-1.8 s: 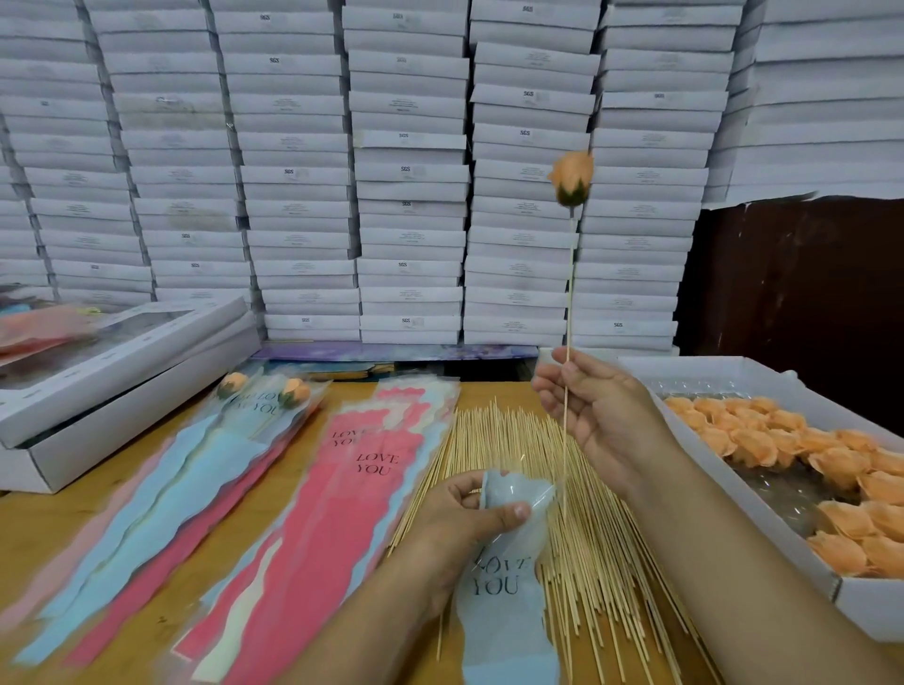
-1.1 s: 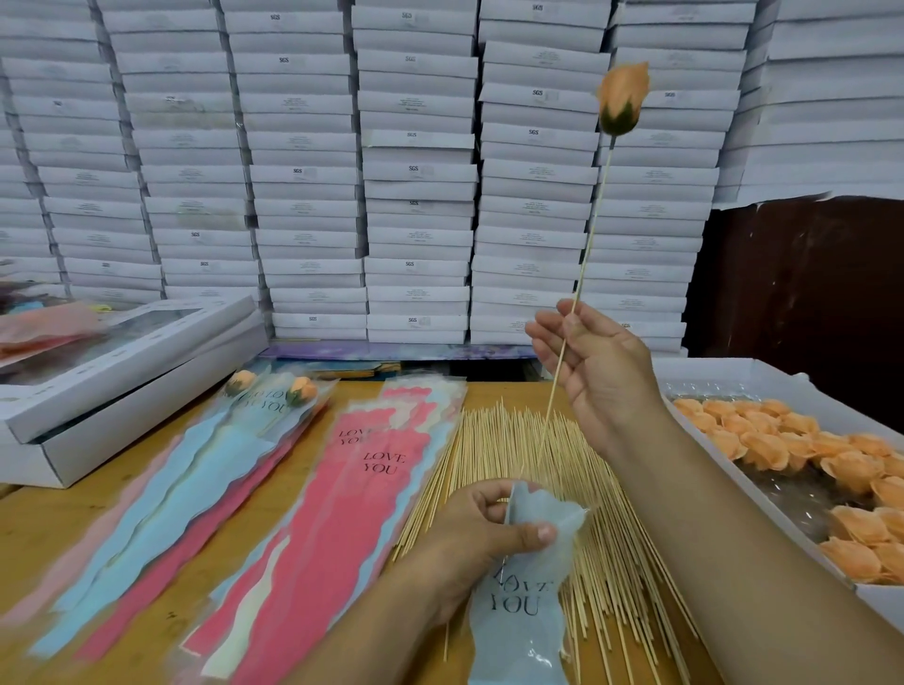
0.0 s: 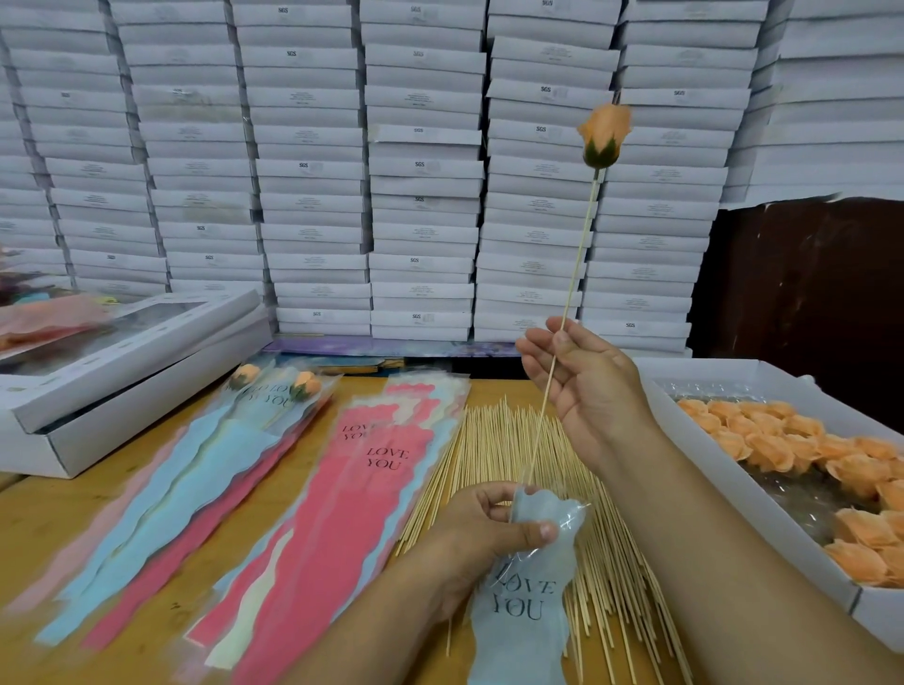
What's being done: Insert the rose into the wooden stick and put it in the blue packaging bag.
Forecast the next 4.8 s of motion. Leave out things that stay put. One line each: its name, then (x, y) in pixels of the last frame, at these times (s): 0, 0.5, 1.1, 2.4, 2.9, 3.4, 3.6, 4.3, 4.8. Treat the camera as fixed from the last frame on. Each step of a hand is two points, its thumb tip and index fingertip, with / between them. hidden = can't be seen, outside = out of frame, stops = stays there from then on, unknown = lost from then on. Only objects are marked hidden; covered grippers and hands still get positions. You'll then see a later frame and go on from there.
orange rose on wooden stick: (605, 136) (630, 123) (583, 166) (548, 321) (551, 336) (527, 398) (544, 411) (525, 472) (519, 499)
blue packaging bag: (521, 610) (522, 613) (531, 609) (537, 585) (538, 593) (529, 588) (533, 595) (523, 598) (514, 603)
left hand: (556, 541)/(540, 507) (563, 544)/(544, 508) (554, 524)/(549, 510) (538, 496)/(546, 504) (543, 504)/(543, 515) (543, 500)/(521, 509) (552, 513)/(539, 517) (528, 481)/(540, 511) (513, 468)/(532, 495)
right hand: (551, 334)/(542, 322) (564, 326)/(556, 311) (543, 352)/(535, 339) (531, 396)/(509, 396) (554, 363)/(526, 363) (568, 377)/(555, 377) (543, 391)/(528, 369) (529, 441)/(514, 454) (528, 444)/(505, 470)

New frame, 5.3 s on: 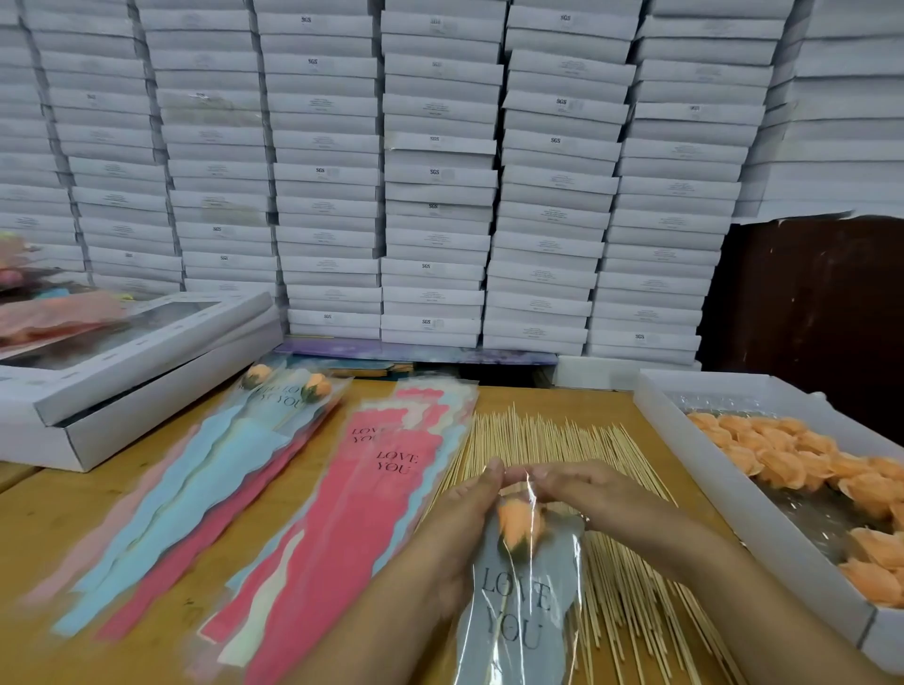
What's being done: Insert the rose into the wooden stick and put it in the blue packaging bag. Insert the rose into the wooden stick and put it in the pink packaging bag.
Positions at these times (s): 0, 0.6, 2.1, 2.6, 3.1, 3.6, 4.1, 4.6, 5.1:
orange rose on wooden stick: (520, 525) (514, 535) (559, 399) (532, 393) (546, 387) (525, 312) (390, 310) (274, 378) (278, 376)
blue packaging bag: (518, 614) (518, 616) (553, 551) (558, 539) (557, 540) (525, 489) (304, 454) (210, 458) (182, 501)
left hand: (501, 459)/(534, 478) (479, 443)/(505, 446) (559, 525)/(569, 544) (562, 540)/(560, 545) (551, 537)/(560, 541) (512, 455)/(525, 452) (326, 413)/(325, 416) (202, 470)/(188, 436) (391, 486)/(349, 461)
right hand: (528, 466)/(500, 490) (532, 510)/(529, 490) (545, 487)/(535, 482) (532, 491)/(523, 488) (537, 481)/(522, 486) (583, 455)/(535, 474) (581, 461)/(535, 476) stops

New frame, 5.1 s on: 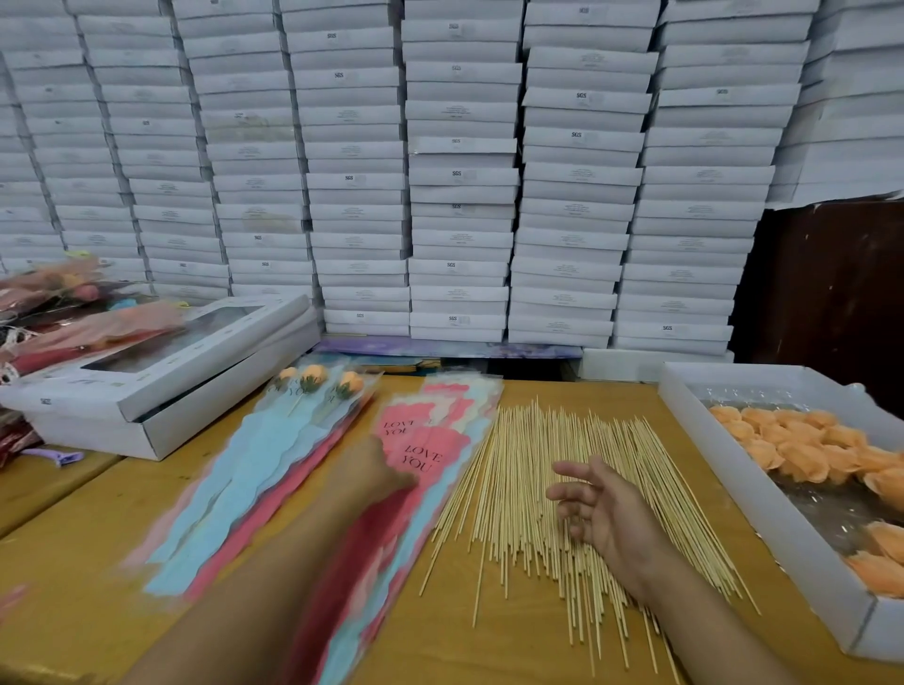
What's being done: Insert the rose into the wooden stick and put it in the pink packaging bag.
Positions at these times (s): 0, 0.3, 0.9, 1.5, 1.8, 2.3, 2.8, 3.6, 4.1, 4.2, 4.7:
pink packaging bag: (370, 537) (376, 533) (457, 542) (546, 575) (547, 585) (539, 587) (472, 540) (384, 576) (387, 605) stops
left hand: (419, 476)/(381, 452) (416, 481)/(372, 439) (486, 454)/(478, 455) (536, 472)/(536, 493) (550, 478)/(544, 487) (532, 480)/(541, 481) (471, 434)/(459, 427) (444, 461)/(413, 441) (437, 458)/(423, 454) (435, 457)/(423, 456) (434, 460)/(426, 463)
right hand: (588, 456)/(549, 469) (589, 456)/(550, 468) (571, 462)/(541, 466) (549, 495)/(531, 480) (559, 478)/(544, 473) (551, 482)/(543, 477) (570, 468)/(549, 475) (586, 458)/(568, 448) (827, 447)/(813, 439) (844, 499)/(843, 484) (857, 541)/(851, 534)

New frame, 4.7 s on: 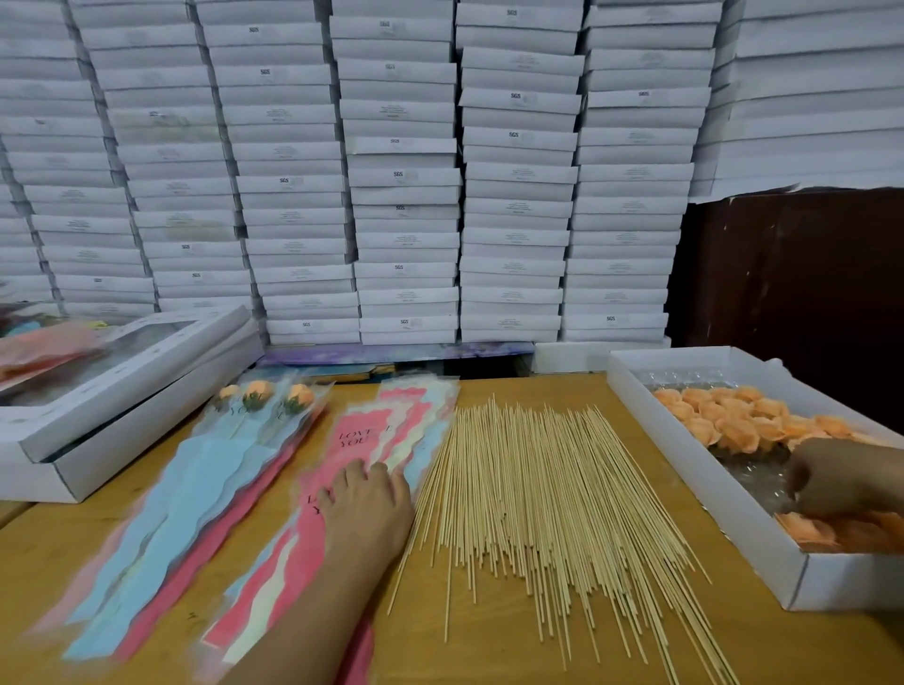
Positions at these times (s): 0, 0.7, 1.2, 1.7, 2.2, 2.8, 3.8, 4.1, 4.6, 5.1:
pink packaging bag: (353, 628) (353, 628) (353, 628) (353, 628) (353, 628) (353, 628) (353, 628) (353, 628) (353, 628) (331, 589)
orange rose head: (822, 500) (516, 488) (461, 482) (446, 467) (396, 437) (357, 437) (358, 436) (361, 436) (395, 348) (458, 268)
wooden stick: hidden hidden hidden hidden (516, 424) (506, 466) (503, 472) (503, 473) (514, 428) (545, 400)
left hand: (393, 470)/(385, 473) (469, 505)/(472, 449) (470, 500)/(473, 475) (457, 483)/(459, 455) (417, 452)/(419, 443) (377, 436)/(385, 434) (376, 439)/(383, 435) (380, 440)/(386, 436) (356, 413)/(363, 414) (318, 472)/(294, 485)
right hand: (787, 502)/(782, 497) (499, 498)/(497, 437) (496, 448)/(501, 434) (547, 494)/(560, 511) (556, 461)/(541, 449) (566, 477)/(560, 487) (549, 485)/(547, 492) (549, 481)/(550, 501) (550, 455)/(544, 473) (571, 441)/(559, 435)

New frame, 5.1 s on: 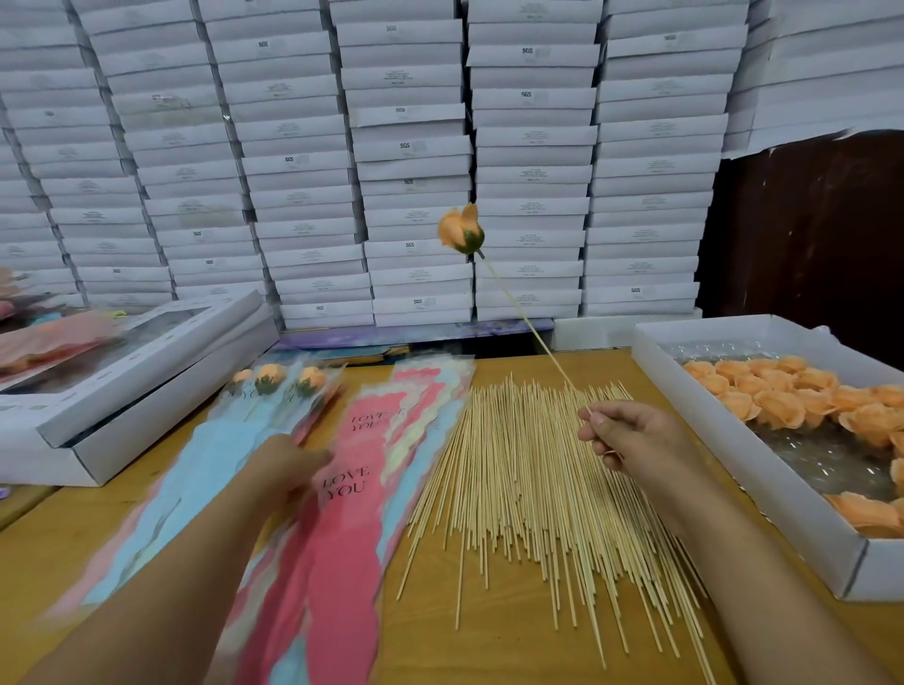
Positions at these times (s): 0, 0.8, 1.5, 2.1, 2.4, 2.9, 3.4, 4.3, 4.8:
pink packaging bag: (343, 572) (345, 559) (497, 555) (498, 566) (494, 568) (496, 577) (498, 575) (517, 581) (518, 577)
orange rose head: (460, 230) (490, 206) (493, 228) (515, 250) (555, 225) (634, 47) (578, 174) (551, 235) (570, 284)
wooden stick: (562, 374) (566, 368) (542, 381) (547, 400) (564, 388) (589, 251) (556, 342) (544, 396) (537, 452)
left hand: (328, 454)/(305, 468) (332, 472)/(320, 473) (484, 451)/(490, 453) (512, 445)/(513, 434) (534, 462)/(514, 434) (537, 475)/(517, 449) (536, 467)/(523, 446) (548, 481)/(539, 461) (542, 473)/(539, 454)
right hand: (592, 418)/(578, 412) (584, 421)/(572, 411) (553, 445)/(534, 435) (552, 449)/(537, 440) (559, 434)/(551, 423) (571, 307)/(569, 303) (539, 382)/(539, 375) (548, 346)/(526, 349) (554, 364)/(531, 361)

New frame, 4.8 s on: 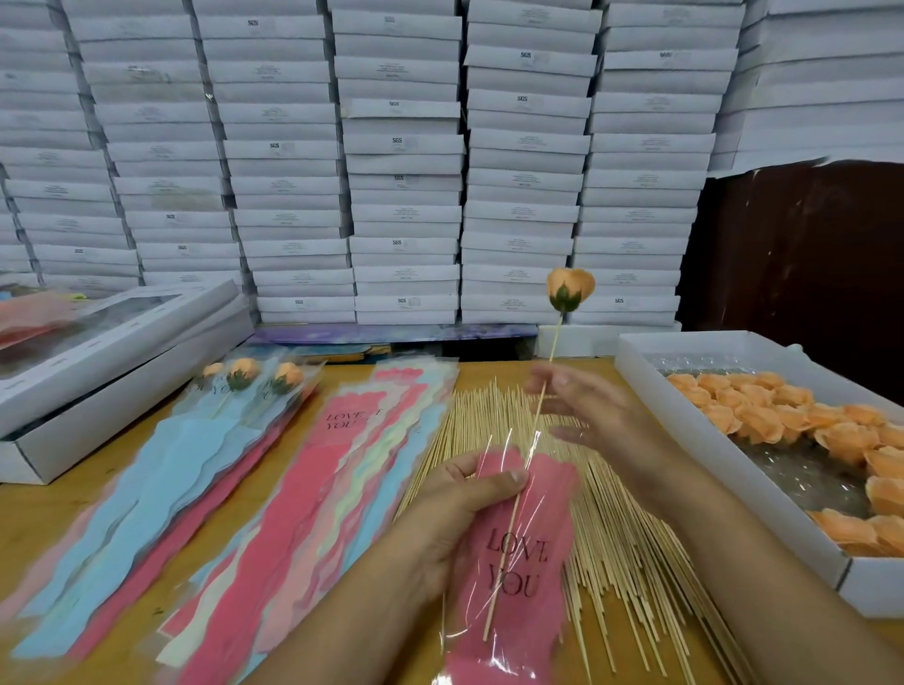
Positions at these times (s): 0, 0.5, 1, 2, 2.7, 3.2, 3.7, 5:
pink packaging bag: (508, 593) (510, 587) (511, 586) (506, 595) (499, 588) (524, 585) (515, 547) (297, 461)
orange rose head: (569, 290) (549, 339) (530, 379) (524, 447) (505, 507) (514, 456) (556, 399) (386, 299)
wooden stick: (528, 460) (514, 510) (516, 543) (509, 595) (504, 623) (529, 562) (531, 516) (321, 418)
left hand: (532, 483)/(528, 462) (533, 482)/(528, 455) (537, 480)/(530, 459) (525, 463)/(529, 464) (479, 437)/(487, 427) (428, 408)/(427, 398) (549, 530)/(532, 517) (322, 436)/(308, 396)
right hand: (550, 371)/(525, 367) (551, 409)/(511, 413) (542, 405)/(506, 409) (525, 422)/(512, 429) (526, 435)/(524, 412) (514, 499)/(504, 493) (542, 425)/(535, 419) (563, 436)/(549, 438)

